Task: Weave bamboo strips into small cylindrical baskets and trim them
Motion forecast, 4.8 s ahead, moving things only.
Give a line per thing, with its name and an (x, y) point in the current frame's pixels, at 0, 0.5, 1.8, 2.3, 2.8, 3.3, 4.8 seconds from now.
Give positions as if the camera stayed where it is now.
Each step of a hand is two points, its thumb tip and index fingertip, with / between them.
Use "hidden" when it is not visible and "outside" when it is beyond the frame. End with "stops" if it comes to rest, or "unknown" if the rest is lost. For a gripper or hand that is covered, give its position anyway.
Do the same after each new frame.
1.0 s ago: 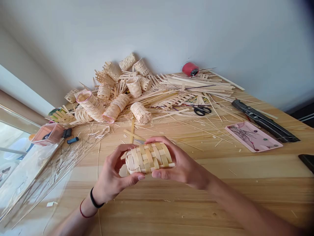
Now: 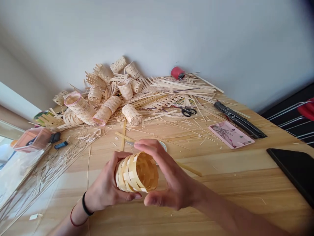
small woven bamboo basket: (136, 172) (138, 175) (148, 158) (147, 156) (144, 156) (145, 161) (145, 165)
left hand: (142, 195)/(132, 158) (145, 193)/(141, 162) (141, 179)/(133, 146) (145, 186)/(131, 144) (139, 176)/(128, 147) (144, 190)/(131, 152) (141, 189)/(133, 155)
right hand: (144, 212)/(134, 146) (147, 176)/(130, 155) (174, 143)/(150, 145) (162, 135)/(149, 140) (159, 135)/(146, 137) (157, 136)/(145, 146) (155, 135)/(145, 150)

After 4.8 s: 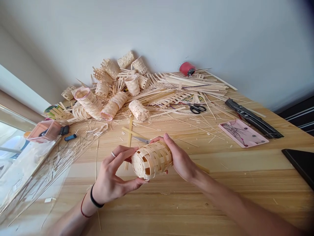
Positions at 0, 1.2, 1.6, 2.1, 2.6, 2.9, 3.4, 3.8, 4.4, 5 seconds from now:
small woven bamboo basket: (152, 160) (141, 156) (142, 156) (143, 156) (143, 157) (142, 157) (143, 157) (143, 157) (133, 155) (123, 164)
white-handled scissors: (147, 142) (147, 142) (147, 142) (147, 142) (147, 142) (147, 142) (147, 142) (147, 142) (152, 146) (151, 144)
left hand: (147, 182)/(140, 149) (140, 169)/(133, 145) (139, 170)/(134, 145) (138, 169)/(134, 145) (138, 171)/(136, 148) (138, 170)/(136, 147) (137, 169)/(137, 146) (139, 170)/(136, 145) (132, 168)/(128, 140) (106, 145)/(129, 148)
right hand: (162, 131)/(151, 146) (160, 150)/(149, 130) (144, 175)/(142, 139) (147, 167)/(143, 143) (146, 168)/(145, 147) (144, 169)/(145, 146) (144, 168)/(146, 147) (143, 170)/(144, 145) (155, 155)/(146, 138) (158, 147)/(155, 141)

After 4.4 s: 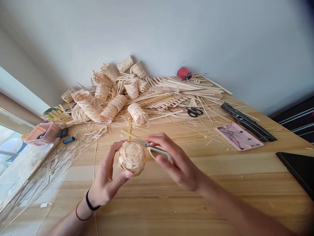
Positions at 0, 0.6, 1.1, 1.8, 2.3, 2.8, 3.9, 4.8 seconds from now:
small woven bamboo basket: (132, 157) (122, 166) (118, 160) (127, 165) (125, 165) (129, 160) (127, 162) (126, 160)
white-handled scissors: (151, 148) (149, 146) (152, 148) (145, 155) (148, 151) (150, 152) (155, 152) (159, 147)
left hand: (131, 170)/(127, 142) (106, 146)/(127, 150) (101, 149)/(123, 147) (120, 152)/(128, 143) (114, 153)/(127, 143) (138, 172)/(132, 145) (134, 177)/(129, 147) (136, 174)/(129, 146)
right hand: (154, 157)/(145, 140) (157, 149)/(154, 143) (148, 162)/(147, 143) (145, 165)/(141, 151) (151, 158)/(146, 148) (153, 159)/(146, 148) (156, 158)/(150, 151) (158, 153)/(154, 145)

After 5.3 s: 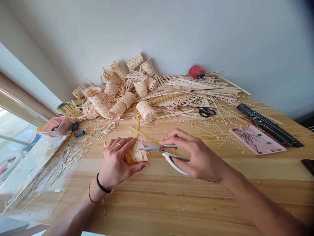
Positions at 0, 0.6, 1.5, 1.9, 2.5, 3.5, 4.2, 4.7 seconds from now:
small woven bamboo basket: (137, 153) (133, 150) (132, 150) (128, 148) (128, 150) (127, 151) (127, 150) (130, 153)
white-handled scissors: (164, 149) (166, 142) (162, 145) (166, 141) (161, 146) (163, 146) (164, 143) (161, 146)
left hand: (149, 162)/(139, 139) (142, 150)/(135, 138) (141, 148)/(134, 137) (126, 136)/(129, 135) (127, 135)/(128, 141) (131, 139)/(129, 138) (122, 134)/(126, 141) (129, 135)/(132, 141)
right hand: (169, 153)/(160, 146) (170, 145)/(161, 137) (170, 146)/(158, 139) (168, 148)/(161, 139) (169, 148)/(157, 141) (171, 150)/(159, 142) (171, 148)/(161, 139) (169, 148)/(158, 141)

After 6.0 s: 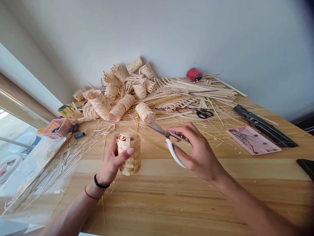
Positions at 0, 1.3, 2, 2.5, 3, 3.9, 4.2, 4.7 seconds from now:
small woven bamboo basket: (129, 153) (135, 149) (136, 150) (136, 149) (140, 154) (138, 153) (137, 153) (135, 151)
white-handled scissors: (168, 136) (166, 144) (166, 143) (165, 149) (164, 149) (163, 150) (162, 151) (165, 146)
left hand: (133, 148)/(129, 138) (140, 163)/(135, 136) (142, 162)/(138, 137) (144, 161)/(134, 138) (143, 163)/(139, 142) (144, 163)/(134, 137) (143, 162)/(133, 140) (143, 159)/(130, 139)
right hand: (170, 143)/(166, 134) (167, 149)/(161, 140) (170, 146)/(162, 140) (171, 152)/(160, 144) (170, 152)/(159, 145) (170, 152)/(158, 146) (169, 153)/(159, 149) (170, 149)/(162, 141)

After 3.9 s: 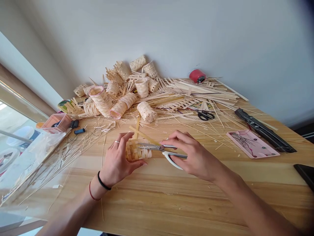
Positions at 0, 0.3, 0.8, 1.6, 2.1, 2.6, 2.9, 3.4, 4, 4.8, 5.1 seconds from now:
small woven bamboo basket: (137, 151) (137, 150) (135, 148) (134, 145) (132, 138) (119, 136) (119, 136) (118, 136) (122, 138) stops
white-handled scissors: (163, 149) (162, 149) (165, 145) (165, 141) (168, 136) (162, 149) stops
left hand: (144, 161)/(134, 135) (142, 160)/(134, 138) (143, 157)/(130, 137) (131, 145)/(138, 136) (126, 135)/(136, 134) (129, 150)/(130, 126) (132, 149)/(129, 128) (131, 146)/(128, 128) (134, 147)/(131, 130) (132, 142)/(132, 128) (131, 144)/(132, 128)
right hand: (169, 151)/(159, 145) (169, 152)/(159, 147) (170, 147)/(162, 140) (170, 146)/(163, 138) (171, 143)/(166, 133) (167, 154)/(158, 146) (165, 154)/(156, 147) (168, 152)/(157, 145) (164, 153)/(155, 146) (170, 150)/(158, 145) (166, 152)/(157, 146)

